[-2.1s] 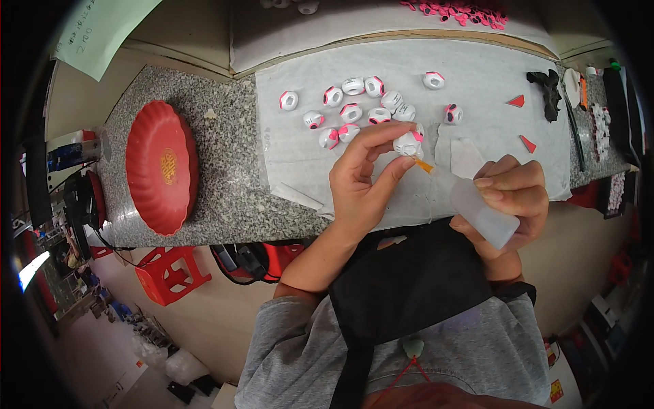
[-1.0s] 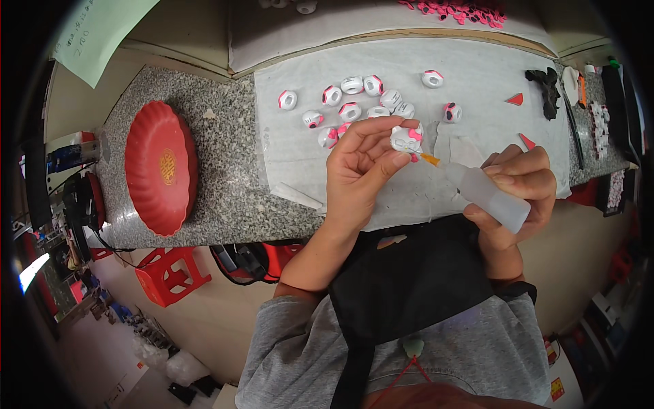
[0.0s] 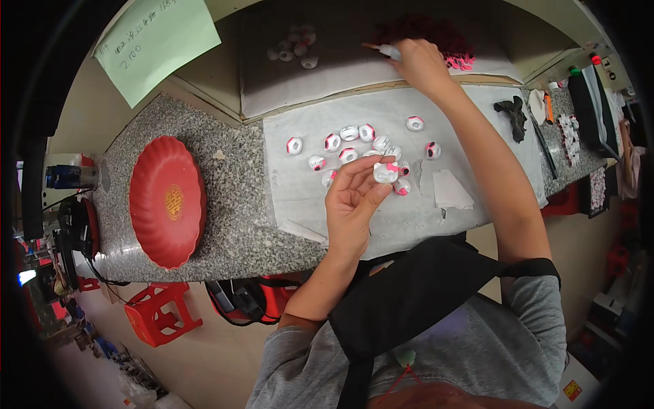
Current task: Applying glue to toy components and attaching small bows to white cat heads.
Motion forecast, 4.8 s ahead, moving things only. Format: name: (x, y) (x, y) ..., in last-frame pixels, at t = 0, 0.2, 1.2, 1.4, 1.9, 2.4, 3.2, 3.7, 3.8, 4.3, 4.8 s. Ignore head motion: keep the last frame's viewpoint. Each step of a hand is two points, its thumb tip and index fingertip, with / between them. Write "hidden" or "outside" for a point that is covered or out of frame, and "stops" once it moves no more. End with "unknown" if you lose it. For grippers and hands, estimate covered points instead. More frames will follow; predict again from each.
translucent glue bottle with orange nozzle: (390, 51) (383, 54) (450, 176) (450, 178) (444, 188) (444, 188) (461, 196) (476, 165) (485, 166) (479, 186) (461, 214)
white toy cat head: (385, 172) (390, 172) (410, 176) (410, 179) (416, 189) (414, 185) (430, 198) (461, 151) stops
white toy cat head: (310, 61) (310, 61) (310, 61) (310, 61) (310, 61) (310, 61) (310, 61) (308, 63) (330, 76) (387, 168) (386, 174)
left hand: (388, 187)/(377, 158) (389, 187)/(377, 155) (400, 191)/(398, 168) (402, 194)/(400, 169) (402, 204)/(402, 181) (403, 200)/(403, 178) (421, 207)/(422, 182) (309, 73)/(315, 58) (332, 87)/(332, 70) (389, 183)/(377, 152) (388, 191)/(378, 158)
right hand: (399, 59)/(399, 52) (392, 63)/(387, 49) (418, 190)/(425, 182) (415, 191)/(424, 181) (412, 204)/(409, 178) (414, 201)/(409, 176) (434, 206)/(432, 185) (465, 172)/(476, 138) (473, 177)/(480, 145) (466, 208)/(495, 176) (435, 234)/(473, 205)

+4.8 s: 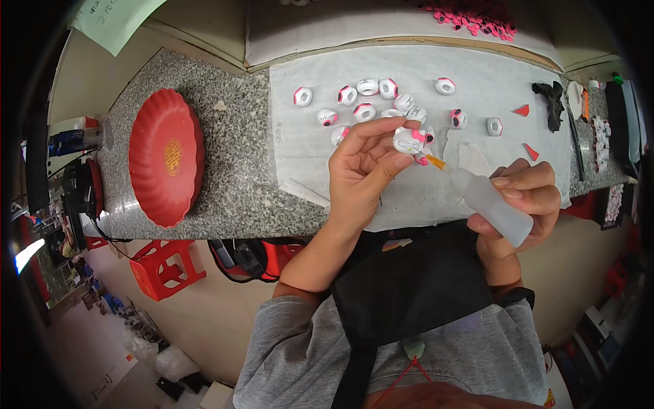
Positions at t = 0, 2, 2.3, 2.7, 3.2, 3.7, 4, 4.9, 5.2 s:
translucent glue bottle with orange nozzle: (493, 204) (503, 161) (474, 12) outside (493, 152) (478, 153) (471, 161) (471, 166) (474, 169)
white toy cat head: (409, 140) (391, 135) (393, 132) (392, 134) (411, 139) (419, 145) (418, 150) (427, 157) (430, 167)
small pink and black bow piece: hidden hidden hidden hidden (438, 155) (425, 154) (421, 160) (426, 166) (427, 176)
left hand: (409, 159)/(400, 119) (401, 155)/(387, 119) (397, 152)/(380, 116) (397, 151)/(382, 117) (414, 157)/(407, 122) (417, 161)/(415, 132) (418, 168)/(418, 138) (420, 172)/(423, 144) (427, 184)/(431, 156)
right hand: (458, 222)/(507, 198) (481, 174)/(520, 149) (457, 21)/(456, 7) (424, 7)/outside (453, 156)/(458, 149) (439, 159)/(445, 151) (432, 167)/(438, 146) (435, 171)/(432, 143) (438, 180)/(437, 153)

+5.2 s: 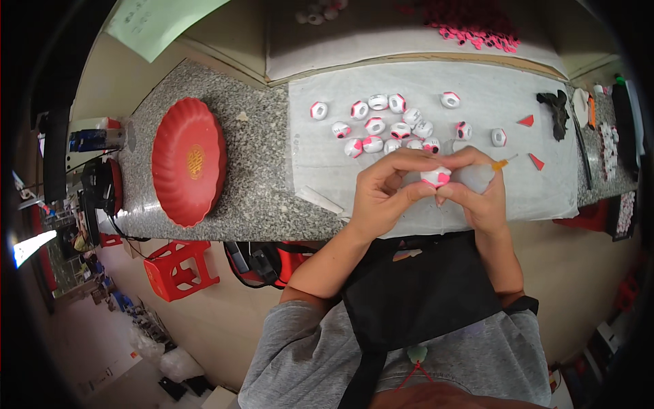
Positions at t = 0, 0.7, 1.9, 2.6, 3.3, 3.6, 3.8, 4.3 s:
translucent glue bottle with orange nozzle: (475, 177) (516, 145) (532, 164) (507, 156) (518, 186) (524, 202) (528, 199) (555, 174)
white toy cat head: (435, 177) (466, 111) stops
white toy cat head: hidden hidden (416, 142) (421, 226) hidden hidden hidden (441, 143)
left hand: (430, 191)/(434, 165) (350, 4)/(340, 1) (419, 160)/(418, 139) (392, 132)/(394, 119) (409, 227)/(415, 214) (401, 202)/(404, 184) (403, 230)/(405, 215) (439, 164)/(438, 125)
right hand: (442, 188)/(440, 162) (497, 139)/(499, 112) (534, 174)/(539, 150) (507, 168)/(516, 145) (521, 200)/(526, 171) (525, 213)/(530, 190) (529, 211)/(535, 187) (551, 187)/(561, 159)

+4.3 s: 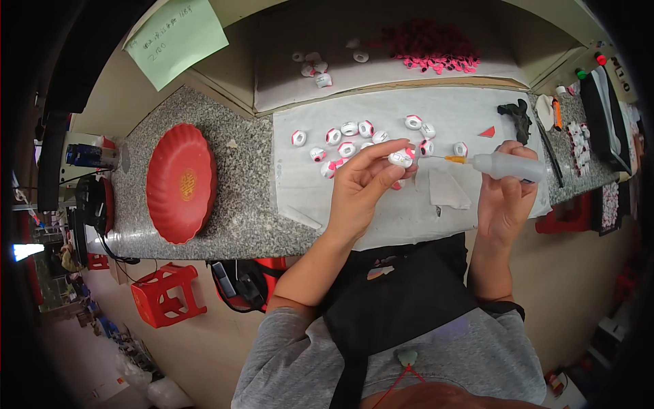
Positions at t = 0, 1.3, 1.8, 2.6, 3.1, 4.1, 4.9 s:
translucent glue bottle with orange nozzle: (506, 167) (462, 193) (461, 194) (451, 195) (466, 180) (391, 33) (447, 166)
white toy cat head: (402, 157) (395, 160) (395, 160) (398, 164) (386, 156) (371, 146) (402, 164)
left hand: (399, 174)/(397, 142) (394, 171)/(388, 142) (395, 172)/(388, 143) (400, 177)/(394, 149) (387, 167)/(377, 140) (375, 160)/(361, 133) (401, 178)/(400, 151)
right hand: (503, 178)/(511, 154) (435, 210)/(474, 183) (435, 212)/(472, 185) (424, 213)/(462, 183) (445, 192)/(478, 163) (385, 44)/(384, 33) (418, 171)/(421, 165)

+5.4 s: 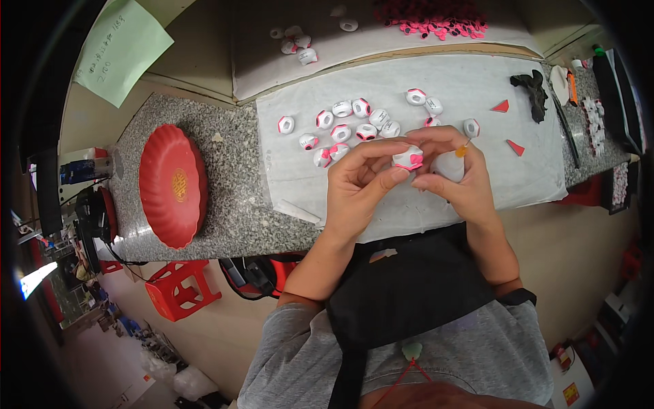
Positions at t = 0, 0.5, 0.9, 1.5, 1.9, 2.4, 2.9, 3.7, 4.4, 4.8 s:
translucent glue bottle with orange nozzle: (450, 166) (457, 166) (459, 167) (470, 181) (453, 193) (492, 179) (478, 170) (446, 161) (519, 166) (478, 204)
white toy cat head: (408, 158) (419, 167) (421, 164) (403, 141) (412, 160) (426, 162) (443, 167) (424, 147) stops
white toy cat head: (348, 25) (348, 25) (348, 25) (348, 25) (348, 25) (348, 25) (348, 25) (348, 24) (389, 147) (391, 153)
small pink and black bow piece: (407, 168) (415, 175) (416, 171) (408, 147) (417, 157) (428, 170) hidden hidden hidden hidden
white tissue piece: hidden hidden hidden (451, 171) (419, 156) (454, 152) hidden hidden (452, 153) (452, 153)
left hand: (404, 174)/(403, 147) (410, 181)/(412, 155) (413, 177)/(413, 149) (397, 154)/(399, 127) (408, 165)/(408, 143) (419, 172)/(422, 150) (432, 176)/(443, 160) (352, 30)/(353, 16) (392, 161)/(381, 125) (393, 170)/(382, 131)
right hand: (416, 178)/(420, 148) (420, 182)/(424, 156) (428, 178)/(424, 149) (464, 181)/(467, 170) (439, 168)/(438, 160) (461, 174)/(463, 153) (442, 178)/(444, 155) (430, 163)/(435, 130) (510, 183)/(526, 150) (441, 223)/(491, 190)

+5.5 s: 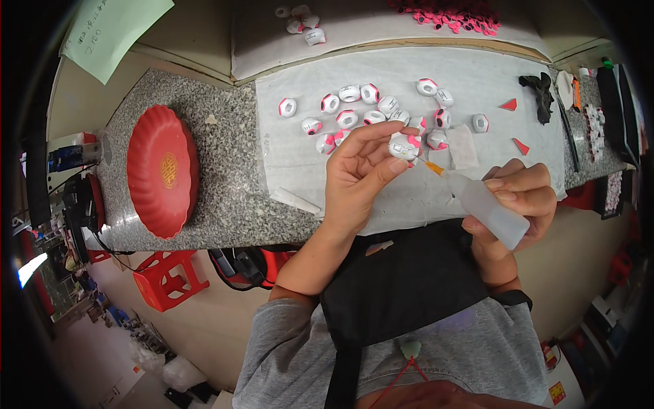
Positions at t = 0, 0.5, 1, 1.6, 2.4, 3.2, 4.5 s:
translucent glue bottle with orange nozzle: (488, 208) (488, 208) (490, 207) (490, 209) (481, 209) (477, 55) (466, 153)
white toy cat head: (405, 146) (409, 149) (409, 149) (407, 149) (408, 150) (383, 142) (419, 147)
left hand: (405, 164)/(396, 124) (409, 168)/(403, 127) (407, 167)/(401, 126) (407, 167)/(400, 128) (412, 168)/(410, 134) (391, 158)/(377, 122) (405, 160)/(405, 131)
right hand: (454, 221)/(503, 198) (454, 220)/(502, 201) (459, 220)/(508, 198) (458, 223)/(507, 200) (447, 225)/(493, 200) (469, 68)/(468, 43) (432, 162)/(436, 156)

